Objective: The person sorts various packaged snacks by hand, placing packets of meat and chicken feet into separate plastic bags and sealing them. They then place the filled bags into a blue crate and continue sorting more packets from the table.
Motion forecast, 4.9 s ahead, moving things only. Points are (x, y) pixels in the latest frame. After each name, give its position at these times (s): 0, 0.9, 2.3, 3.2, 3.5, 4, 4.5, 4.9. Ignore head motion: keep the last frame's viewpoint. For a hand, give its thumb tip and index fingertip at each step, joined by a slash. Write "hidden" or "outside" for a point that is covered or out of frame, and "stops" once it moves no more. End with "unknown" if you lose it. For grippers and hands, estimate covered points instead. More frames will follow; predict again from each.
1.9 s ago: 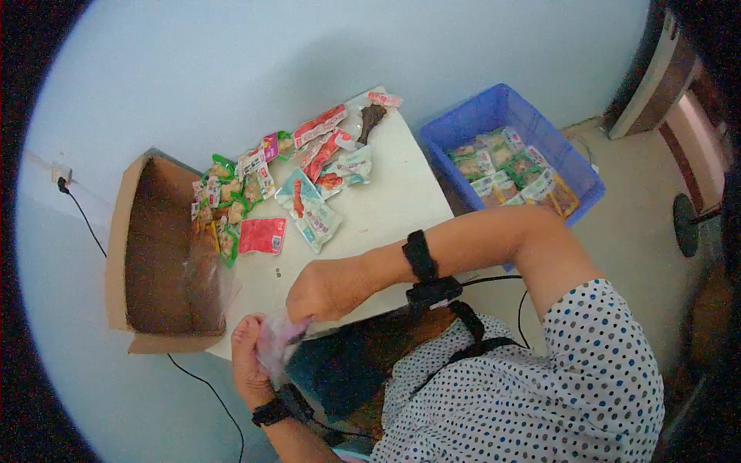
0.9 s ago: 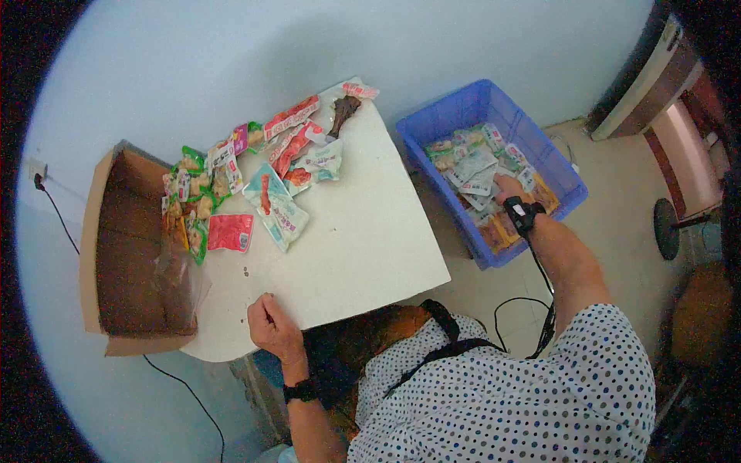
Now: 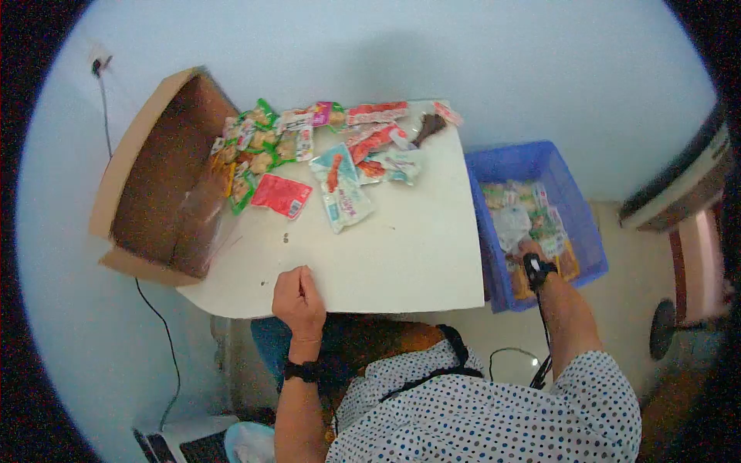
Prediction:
clear bag filled with white snack packets: (512, 226) (514, 211) hidden (493, 224) stops
clear zip bag with red seal line: (208, 222) (208, 222) (217, 230) (265, 232) (288, 248) (294, 254) (278, 254) (262, 274)
left hand: (304, 270)/(305, 272) (306, 271)/(303, 273) (226, 266)/(227, 266) (220, 266)/(230, 269) (230, 271)/(232, 271) (296, 265)/(271, 250) (274, 270)/(252, 261) (306, 253)/(284, 253)
right hand: (510, 258)/(515, 244) (509, 246)/(509, 234) (232, 220)/(242, 203) (286, 184)/(289, 184) (298, 197)/(300, 200) (296, 197)/(298, 190) (294, 221)/(308, 222) (274, 233)/(295, 237)

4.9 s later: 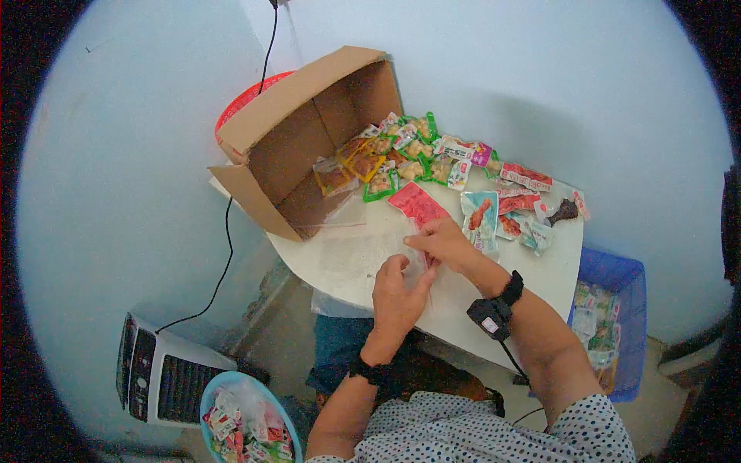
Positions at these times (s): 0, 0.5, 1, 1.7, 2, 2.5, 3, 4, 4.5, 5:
clear zip bag with red seal line: (370, 269) (369, 268) (372, 267) (367, 266) (363, 264) (363, 265) (360, 242) (351, 251) (363, 253) (351, 259)
left hand: (428, 271)/(407, 261) (424, 268)/(410, 268) (409, 273)/(406, 265) (424, 270)/(409, 271) (407, 271)/(404, 275) (399, 274)/(399, 276) (369, 267)/(366, 267) (394, 275)/(381, 260) (373, 259)/(370, 254) (364, 248)/(359, 242)
right hand: (405, 239)/(420, 253) (400, 247)/(414, 257) (415, 257)/(424, 264) (398, 257)/(415, 265) (397, 261)/(413, 267) (397, 263)/(414, 270) (412, 265)/(425, 269) (397, 234)/(406, 242) (407, 256)/(410, 237) (392, 285)/(390, 277)

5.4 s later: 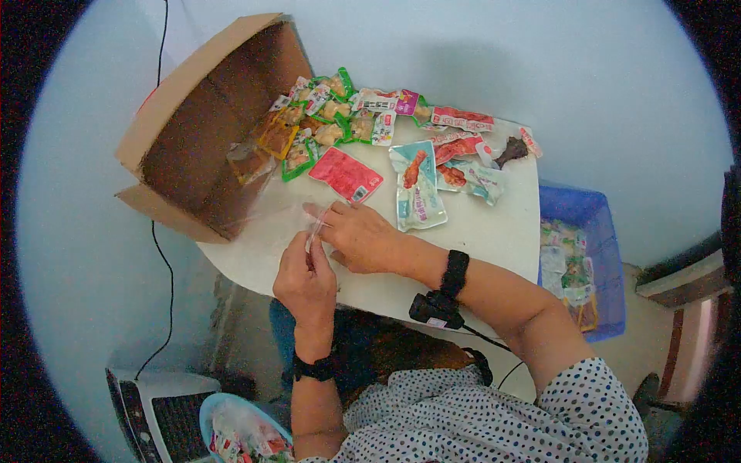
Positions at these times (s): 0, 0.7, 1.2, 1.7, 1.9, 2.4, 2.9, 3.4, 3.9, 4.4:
clear zip bag with red seal line: (284, 237) (278, 217) (284, 220) (272, 230) (271, 233) (278, 229) (279, 229) (295, 244) (311, 245) (315, 238)
red and white duck wing packet: (345, 176) (345, 176) (345, 176) (333, 177) (336, 177) (366, 150) (384, 203) (371, 257) (322, 264) (302, 268)
left hand: (315, 239)/(304, 231) (297, 225)/(294, 221) (307, 233)/(307, 230) (310, 235)/(309, 234) (310, 237)/(309, 234) (310, 237)/(309, 235) (313, 234)/(311, 231) (334, 242)/(331, 240) (361, 257)/(357, 250) (366, 257)/(361, 247)
right hand: (335, 251)/(325, 236) (335, 260)/(321, 253) (338, 256)/(328, 252) (351, 205)/(345, 176) (350, 201)/(343, 174) (387, 145)/(386, 156) (413, 176)/(414, 200) (379, 230)/(381, 250) (362, 272)/(349, 265) (358, 273)/(349, 272)

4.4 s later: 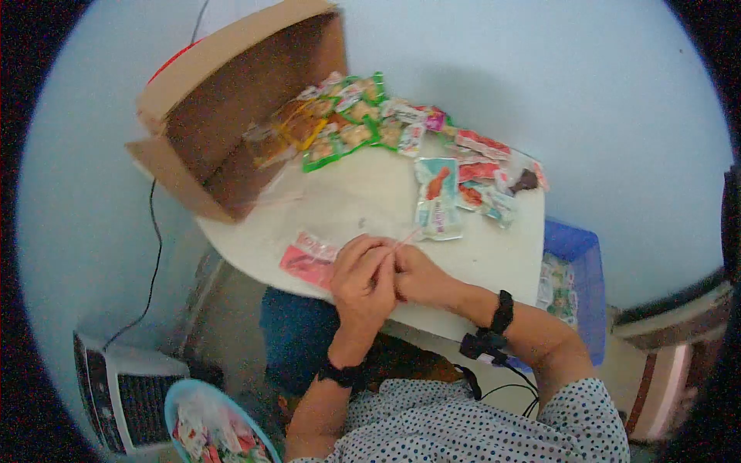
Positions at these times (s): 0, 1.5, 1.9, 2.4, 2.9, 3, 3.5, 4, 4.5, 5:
clear zip bag with red seal line: (342, 231) (343, 230) (339, 233) (341, 233) (340, 240) (340, 241) (335, 243) (332, 245) (331, 244) (340, 241)
red and white duck wing packet: (483, 145) (478, 146) (481, 138) (485, 239) (452, 273) (454, 270) (459, 268) (412, 272) hidden hidden
left hand: (390, 258)/(387, 248) (388, 260)/(385, 253) (388, 259)/(384, 254) (383, 258)/(380, 252) (376, 259)/(373, 255) (380, 260)/(377, 254) (384, 260)/(380, 255) (385, 261)/(382, 248) (380, 260)/(381, 249) (375, 259)/(374, 249)
right hand: (376, 274)/(366, 271) (491, 152)/(508, 145) (500, 131)/(504, 132) (476, 223)/(468, 213) (475, 269)/(487, 241) (479, 284)/(496, 257) (483, 283)/(493, 264) (426, 267)/(418, 255) (366, 270)/(358, 272) (396, 270)/(390, 267)

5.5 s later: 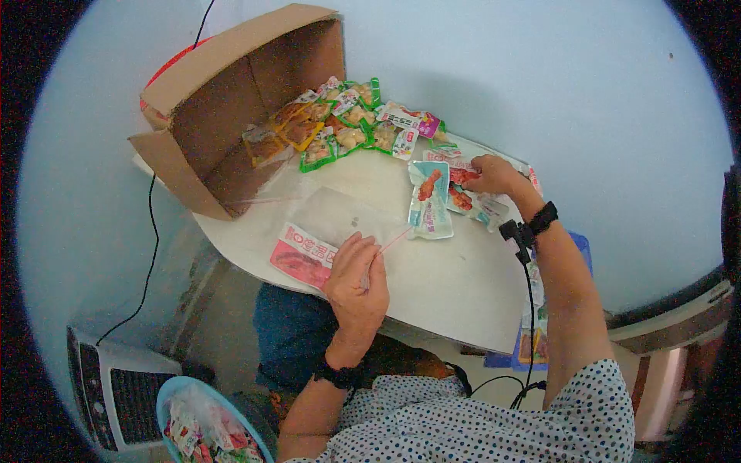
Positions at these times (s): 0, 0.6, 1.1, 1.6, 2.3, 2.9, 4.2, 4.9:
red and white duck wing packet: (456, 170) (468, 152) (470, 273) (443, 272) (429, 266) (441, 262) (325, 220) (326, 214)
left hand: (377, 256)/(376, 247) (376, 253)/(376, 243) (378, 254)/(375, 244) (374, 255)/(372, 245) (374, 255)/(371, 244) (364, 250)/(361, 238) (400, 250)/(394, 233) (388, 259)/(384, 243)
right hand: (467, 187)/(477, 168) (483, 147)/(491, 138) (455, 248)/(440, 234) (467, 309)/(485, 279) (463, 271)/(462, 258) (482, 250)/(477, 246) (397, 231)/(387, 225) (390, 216)/(379, 208)

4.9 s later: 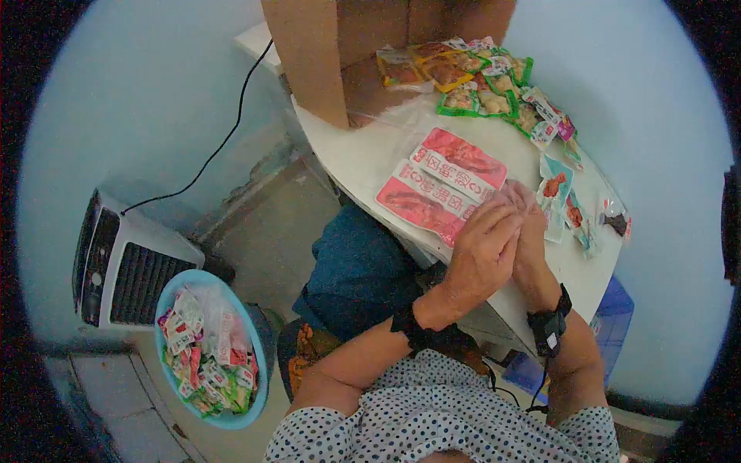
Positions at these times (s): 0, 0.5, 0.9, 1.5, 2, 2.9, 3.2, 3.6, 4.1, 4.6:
clear zip bag with red seal line: (452, 189) (469, 191) (471, 187) (456, 201) (468, 188) (471, 194) stops
red and white duck wing packet: (425, 203) (451, 203) (452, 191) (438, 209) (450, 193) (449, 199) stops
red and white duck wing packet: (460, 163) (461, 176) (465, 173) (440, 203) (464, 176) stops
red and white duck wing packet: (233, 344) (233, 344) (233, 344) (241, 340) (231, 370) (503, 318) (533, 258) (541, 248) (525, 173) (549, 170)
left hand: (517, 233)/(521, 216) (411, 250)/(408, 225) (195, 327)/(185, 319) (233, 355)/(229, 362) (210, 373)/(212, 375) (434, 295)/(436, 300) (487, 236)/(486, 245) (515, 256)/(515, 239) (526, 198)/(525, 196) (525, 224)/(515, 210)
right hand: (517, 193)/(505, 180) (506, 201)/(501, 183) (510, 199)/(504, 181) (532, 227)/(507, 200) (530, 202)/(521, 189) (562, 236)/(546, 242) (571, 226)/(556, 213) (569, 221)/(569, 195) (574, 218)/(555, 204) (601, 186)/(586, 183)

